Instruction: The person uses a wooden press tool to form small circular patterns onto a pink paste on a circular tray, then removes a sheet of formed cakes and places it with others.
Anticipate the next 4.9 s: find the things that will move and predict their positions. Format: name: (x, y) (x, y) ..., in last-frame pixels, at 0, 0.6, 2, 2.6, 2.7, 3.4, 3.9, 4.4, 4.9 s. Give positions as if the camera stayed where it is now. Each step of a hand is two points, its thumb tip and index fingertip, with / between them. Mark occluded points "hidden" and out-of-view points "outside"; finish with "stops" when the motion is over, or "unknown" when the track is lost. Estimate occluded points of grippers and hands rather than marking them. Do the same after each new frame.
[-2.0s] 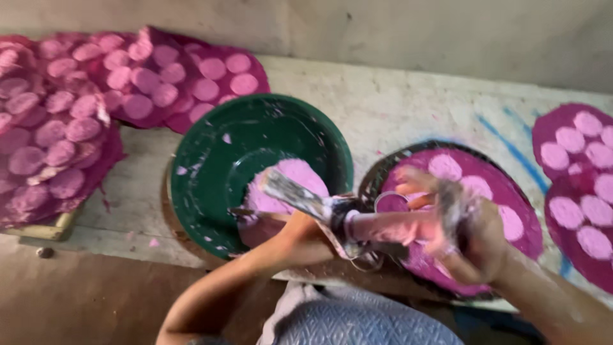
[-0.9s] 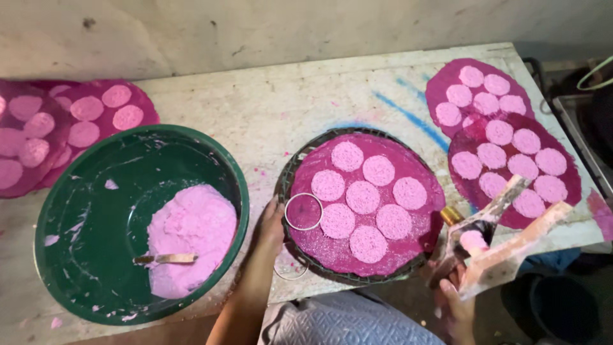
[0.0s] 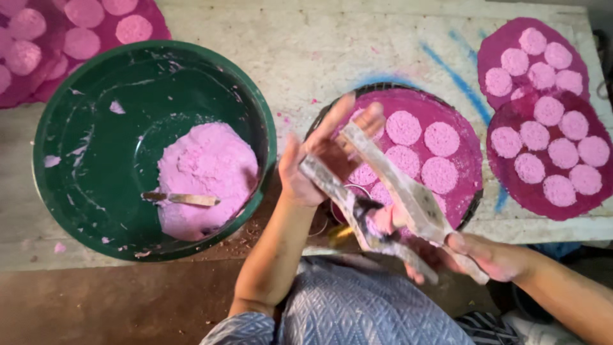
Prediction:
wooden press with brass barrel: (362, 222) (354, 201) (354, 193) (326, 185) (340, 170) (359, 56) (312, 67) (291, 70) (299, 75)
wooden press plunger: (412, 203) (387, 184) (380, 179) (370, 180) (394, 170) (388, 52) (288, 60) (267, 73) (279, 82)
metal ring: (350, 204) (350, 204) (350, 204) (350, 204) (350, 204) (342, 211) (265, 231) (300, 231) (300, 231)
left hand: (288, 145)/(347, 113) (269, 151)/(292, 138) (277, 141)/(300, 139) (249, 127)/(283, 128) (242, 141)/(280, 141) (353, 234)/(328, 190) (284, 245)/(250, 211) (295, 224)/(284, 200) (352, 165)/(345, 147)
right hand: (464, 240)/(413, 246) (425, 199)/(416, 202) (404, 197)/(416, 227) (403, 206)/(375, 201) (431, 214)/(381, 199) (384, 103)/(371, 98) (297, 95)/(326, 85) (294, 104)/(312, 69) (484, 151)/(495, 143)

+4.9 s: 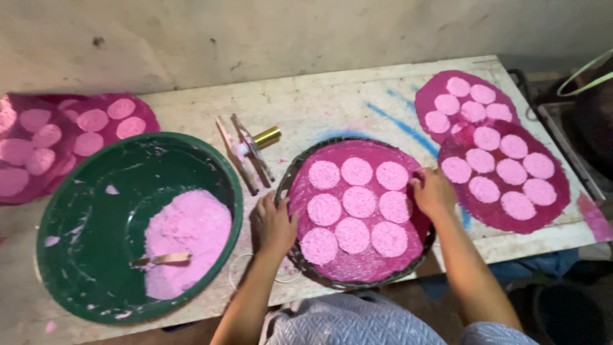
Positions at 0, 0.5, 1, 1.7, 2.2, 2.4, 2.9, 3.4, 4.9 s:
wooden press with brass barrel: (252, 147) (252, 147) (252, 147) (252, 147) (252, 147) (238, 154) (268, 120) (371, 168) (316, 221)
wooden press plunger: (237, 155) (237, 155) (237, 155) (237, 155) (237, 155) (221, 163) (283, 103) (398, 162) (325, 205)
round black tray: (355, 213) (355, 213) (355, 213) (355, 213) (343, 217) (335, 209) stops
magenta sheet with pink cakes: (358, 208) (351, 212) (407, 174) (420, 119) (403, 112) stops
metal ring: (284, 266) (284, 266) (284, 266) (284, 266) (284, 266) (284, 266) (269, 271) (330, 234) (324, 230)
left hand: (297, 213)/(288, 199) (291, 201)/(286, 198) (348, 160)/(353, 137) (359, 113)/(353, 100) (251, 252)/(239, 238) (220, 266)/(216, 259) (241, 281)/(238, 274) (318, 219)/(308, 208) (244, 180)/(261, 188)
right hand: (412, 180)/(419, 171) (407, 179)/(411, 176) (480, 133)/(479, 129) (484, 85)/(488, 78) (283, 166)/(286, 138) (236, 191)/(247, 146) (297, 156)/(276, 151) (416, 201)/(393, 205) (344, 210)/(364, 230)

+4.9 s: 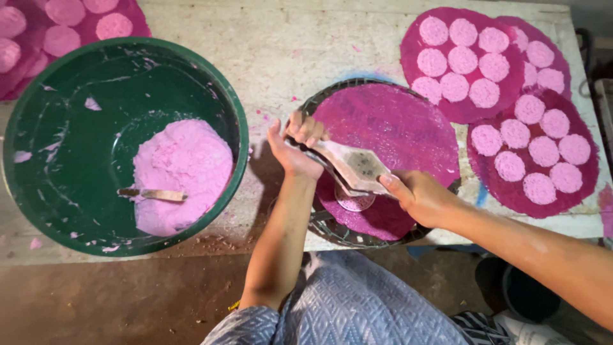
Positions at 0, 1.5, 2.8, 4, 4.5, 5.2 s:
wooden press with brass barrel: (345, 180) (443, 151) (118, 244) (88, 178) (124, 170) (135, 182)
wooden press plunger: (358, 165) (481, 135) (278, 250) (46, 93) (111, 89) (154, 108)
metal ring: (354, 193) (358, 196) (325, 151) stops
paste-covered knife: (152, 195) (152, 195) (152, 195) (166, 173) (212, 161) (103, 186)
left hand: (276, 121)/(293, 135) (364, 218)/(343, 165) (124, 290)/(139, 272) (27, 184)/outside (69, 189)/(40, 175) (110, 216)/(56, 163)
right hand: (384, 178)/(396, 200) (496, 207)/(447, 195) (268, 316)/(279, 284) (176, 184)/(166, 183) (222, 174)/(221, 173) (136, 196)/(115, 184)

